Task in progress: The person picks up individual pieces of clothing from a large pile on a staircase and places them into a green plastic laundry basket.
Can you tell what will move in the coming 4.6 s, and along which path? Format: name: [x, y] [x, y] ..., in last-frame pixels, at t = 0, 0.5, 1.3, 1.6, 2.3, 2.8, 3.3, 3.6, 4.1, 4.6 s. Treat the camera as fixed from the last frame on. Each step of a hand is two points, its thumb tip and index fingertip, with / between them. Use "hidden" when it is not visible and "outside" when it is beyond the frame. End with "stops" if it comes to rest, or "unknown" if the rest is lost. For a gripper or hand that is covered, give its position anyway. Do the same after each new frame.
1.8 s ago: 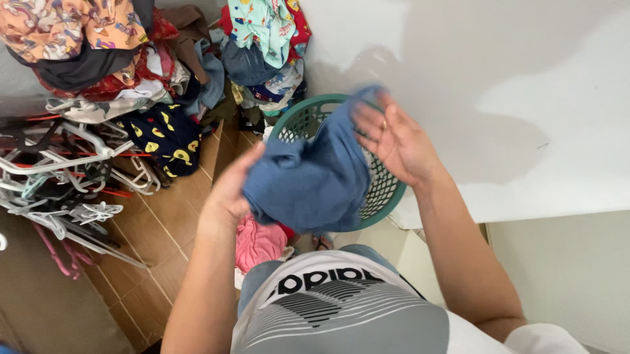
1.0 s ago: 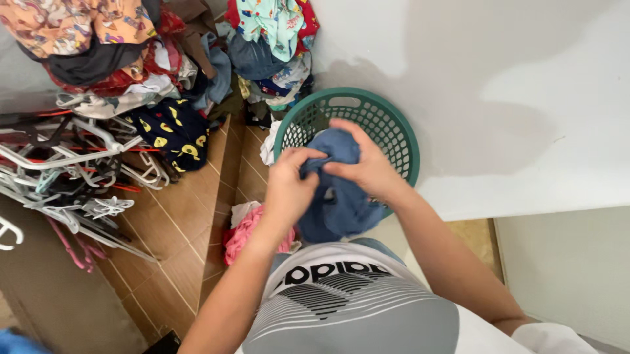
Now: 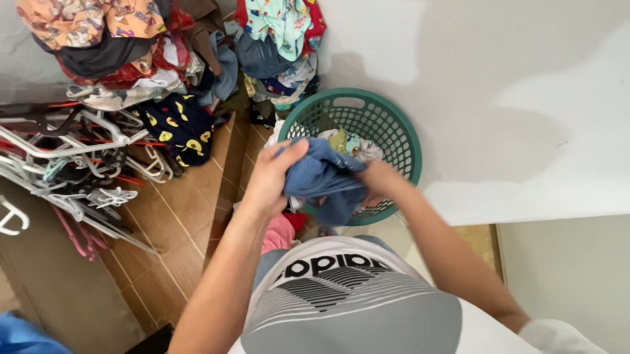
blue cartoon-print T-shirt: [325, 177] [350, 171] [379, 171] [416, 184] [361, 112] [377, 78] [360, 184] [365, 181] [357, 154] [345, 167]
left hand: [307, 152]/[315, 150] [321, 168]/[338, 160] [344, 170]/[355, 167] [341, 165]/[349, 166] [314, 191]/[312, 169] [325, 124]/[318, 110] [342, 162]/[352, 161] [357, 153]/[363, 142] [355, 149]/[365, 133] [356, 152]/[364, 146]
right hand: [351, 174]/[354, 172] [388, 158]/[369, 154] [409, 157]/[390, 155] [426, 143]/[400, 139] [373, 127]/[371, 116] [379, 121]/[377, 102] [370, 173]/[363, 166] [382, 105]/[377, 104] [359, 133]/[335, 134] [339, 186]/[343, 167]

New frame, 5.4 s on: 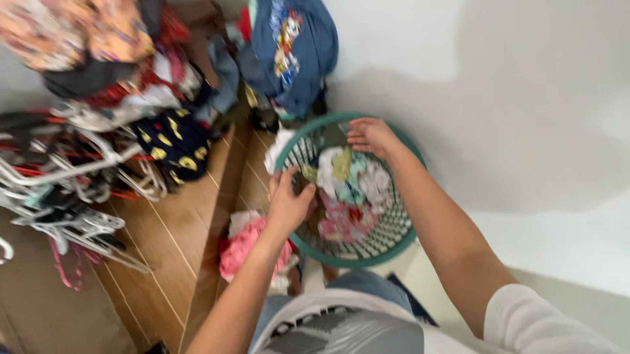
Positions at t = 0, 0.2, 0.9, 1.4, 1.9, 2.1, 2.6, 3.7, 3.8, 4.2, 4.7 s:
mint green patterned garment: [349, 186] [349, 186] [351, 188] [333, 196] [311, 217] [320, 215] [378, 266] [324, 121] stops
white garment with orange spots: [375, 184] [375, 184] [375, 184] [375, 184] [375, 184] hidden hidden [330, 224] [333, 222] [344, 217] [354, 249]
left hand: [311, 187]/[293, 167] [332, 201]/[315, 179] [324, 218]/[314, 205] [338, 216]/[343, 203] [295, 194]/[307, 191] [305, 194]/[320, 192] [341, 229]/[343, 220] [305, 244]/[305, 233] [308, 251]/[307, 241] [345, 244]/[338, 216] [310, 231]/[303, 222]
right hand: [356, 123]/[351, 122] [368, 154]/[364, 153] [358, 185]/[357, 182] [364, 221]/[349, 214] [364, 226]/[359, 211] [339, 242]/[337, 227] [400, 202]/[390, 196] [350, 219]/[349, 209] [348, 225]/[346, 217] [364, 215]/[353, 206] [387, 225]/[374, 212]

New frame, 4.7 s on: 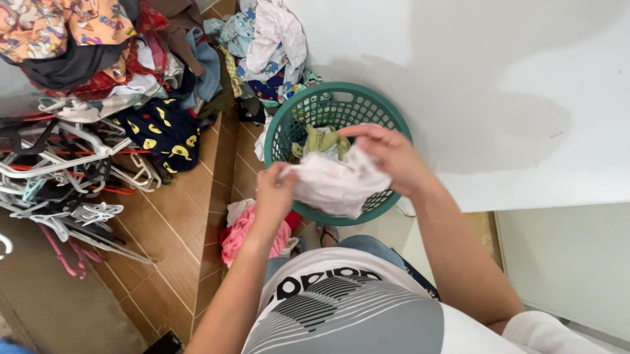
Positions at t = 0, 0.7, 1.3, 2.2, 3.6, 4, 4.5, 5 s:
white garment with orange spots: [337, 181] [328, 168] [341, 172] [321, 62] [298, 79] stops
yellow-green garment: [323, 141] [323, 141] [323, 141] [323, 141] [345, 115] [372, 191] [364, 128] [391, 187]
left hand: [295, 171]/[289, 166] [323, 166]/[344, 160] [312, 166]/[337, 160] [228, 79]/[233, 66] [331, 154]/[329, 136] [355, 165]/[328, 145] [372, 145]/[365, 138] [363, 203]/[364, 203]
right hand: [361, 142]/[348, 133] [347, 186]/[344, 170] [378, 154]/[355, 145] [416, 28]/[402, 21] [383, 100]/[378, 71] [364, 152]/[359, 152] [353, 150]/[346, 148] [341, 124]/[329, 120]

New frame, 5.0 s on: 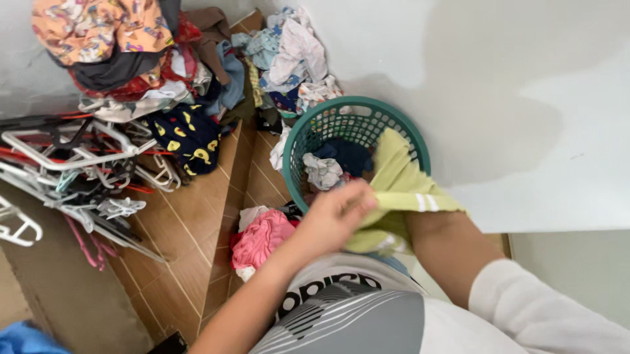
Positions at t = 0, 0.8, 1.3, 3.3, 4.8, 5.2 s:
yellow-green garment: [399, 192] [324, 156] [363, 116] [316, 74] stops
white garment with teal print: [322, 171] [322, 171] [322, 171] [307, 142] [334, 135] [352, 125]
left hand: [370, 205]/[371, 205] [283, 145]/[285, 135] [377, 163]/[361, 139] [290, 168]/[286, 160] [340, 175]/[346, 138] [334, 178]/[329, 167]
right hand: [352, 129]/[341, 125] [399, 168]/[391, 158] [340, 127]/[332, 124] [317, 153]/[325, 137] [323, 146]/[318, 131] [350, 98]/[342, 89]

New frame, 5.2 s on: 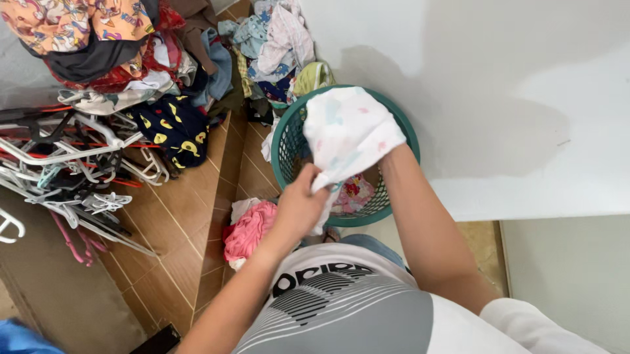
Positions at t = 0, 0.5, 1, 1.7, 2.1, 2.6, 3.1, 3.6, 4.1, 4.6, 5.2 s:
white garment with teal print: [349, 133] [304, 168] [336, 172] [322, 169] [325, 154] [287, 127] [306, 177] [305, 76] stops
pink patterned garment: [352, 195] [352, 195] [352, 195] [352, 195] [352, 195] [352, 195] [352, 195] [333, 183] [303, 165] [329, 166] [314, 189]
left hand: [331, 184]/[325, 173] [251, 158]/[252, 151] [287, 152]/[289, 144] [300, 163]/[316, 151] [258, 138]/[271, 132] [274, 129]/[281, 126] [305, 138]/[313, 115] [303, 194]/[305, 181] [322, 202]/[314, 190] [296, 181]/[294, 174] [311, 202]/[301, 179]
right hand: [347, 102]/[339, 92] [353, 150]/[343, 143] [353, 144]/[351, 137] [330, 152]/[304, 144] [387, 124]/[374, 123] [342, 134]/[341, 122] [304, 146]/[295, 122] [334, 177]/[333, 169] [341, 179]/[344, 176] [346, 189]/[348, 178] [325, 181]/[319, 174]

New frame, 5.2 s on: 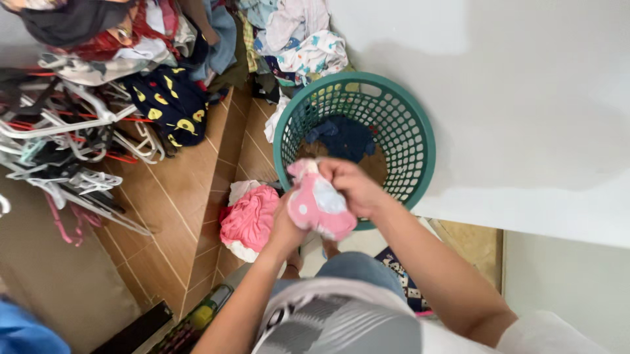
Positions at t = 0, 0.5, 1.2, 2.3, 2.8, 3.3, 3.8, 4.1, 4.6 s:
pink patterned garment: [319, 202] [375, 191] [400, 198] [313, 172] [300, 193] [294, 192] [289, 192] [307, 229] [332, 174]
red patterned garment: hidden [367, 236] [419, 214] [391, 188] [362, 212] [384, 189] [375, 173] [359, 210] [369, 211]
left hand: [314, 211]/[304, 185] [342, 183]/[357, 172] [382, 209]/[376, 174] [308, 172]/[312, 159] [349, 200]/[363, 183] [327, 149]/[346, 145] [337, 202]/[330, 191] [338, 181]/[339, 184] [328, 195]/[333, 193]
right hand: [331, 189]/[324, 180] [381, 197]/[369, 187] [423, 153]/[410, 143] [452, 151]/[421, 153] [403, 196]/[385, 171] [442, 169]/[458, 124] [441, 144]/[430, 138] [361, 207]/[363, 195] [412, 161]/[400, 171]

